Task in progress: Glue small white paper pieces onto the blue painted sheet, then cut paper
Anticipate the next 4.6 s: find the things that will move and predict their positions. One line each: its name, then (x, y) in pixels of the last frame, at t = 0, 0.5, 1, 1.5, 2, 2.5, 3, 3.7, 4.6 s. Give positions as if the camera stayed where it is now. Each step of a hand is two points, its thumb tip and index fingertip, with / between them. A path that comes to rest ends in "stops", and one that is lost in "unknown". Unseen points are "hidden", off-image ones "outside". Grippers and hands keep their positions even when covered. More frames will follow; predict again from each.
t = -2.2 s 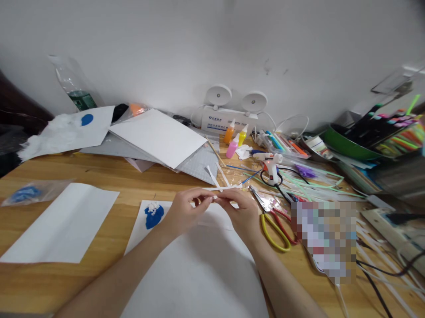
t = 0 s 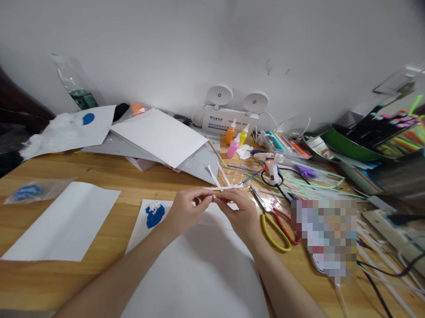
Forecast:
small white paper piece: (214, 196) (213, 197) (213, 197) (214, 197) (217, 198) (219, 198) (219, 198) (219, 202) (218, 207)
left hand: (211, 198)/(217, 194) (211, 197)/(213, 197) (212, 197)/(215, 196) (212, 198)/(219, 194) (218, 202)/(220, 198) (218, 199)/(220, 199) (216, 202)/(221, 197) (216, 203)/(219, 201) (215, 208)/(219, 208)
right hand: (217, 199)/(214, 197) (215, 201)/(216, 202) (216, 201)/(214, 201) (217, 200)/(215, 199) (218, 200)/(219, 200) (218, 202)/(220, 200) (218, 202)/(215, 197) (219, 206)/(219, 208) (222, 210)/(220, 211)

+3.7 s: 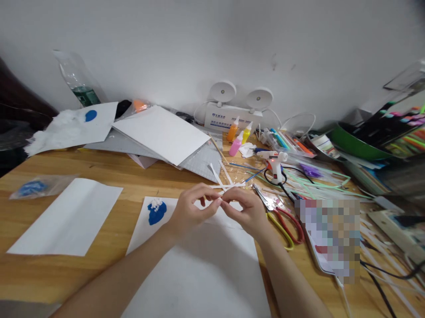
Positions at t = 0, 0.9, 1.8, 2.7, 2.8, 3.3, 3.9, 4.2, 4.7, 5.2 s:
small white paper piece: (221, 200) (220, 205) (217, 205) (216, 198) (215, 198) (210, 191) (206, 185) (211, 190) stops
white hot glue gun: (275, 161) (275, 161) (276, 158) (372, 140) outside (348, 182) (269, 197) (262, 205) stops
left hand: (219, 201)/(221, 199) (217, 206)/(221, 206) (217, 206)/(219, 208) (215, 199)/(215, 201) (213, 198)/(214, 200) (208, 192)/(209, 192) (207, 186)/(205, 187) (211, 191)/(209, 191) stops
right hand: (221, 204)/(222, 206) (225, 208)/(222, 209) (269, 166)/(275, 172) (340, 149)/(339, 154) (399, 144)/(389, 142) (311, 191)/(301, 194) (251, 208)/(248, 217) (249, 216)/(247, 225) stops

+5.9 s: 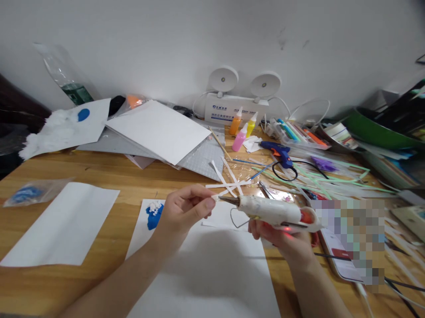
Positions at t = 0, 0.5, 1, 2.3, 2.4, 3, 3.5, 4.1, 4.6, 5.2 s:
small white paper piece: (215, 198) (215, 198) (203, 188) (210, 194) (210, 193) (211, 193) (144, 210) (143, 212) (148, 211) (149, 209)
white hot glue gun: (276, 215) (276, 213) (300, 183) (278, 157) (278, 157) (278, 163) stops
left hand: (213, 200)/(213, 198) (213, 200)/(213, 199) (202, 191)/(201, 191) (207, 195)/(207, 197) (207, 194)/(207, 197) (209, 194)/(209, 195) (142, 212)/(142, 210) (136, 214)/(141, 214) (139, 212)/(144, 214) (143, 211)/(148, 213)
right hand: (261, 227)/(261, 230) (260, 224)/(259, 230) (279, 188)/(274, 190) (268, 161)/(274, 170) (268, 161)/(275, 169) (302, 159)/(304, 164) (218, 209)/(216, 210) (212, 215)/(211, 218) (215, 212)/(214, 217) (215, 212)/(214, 217)

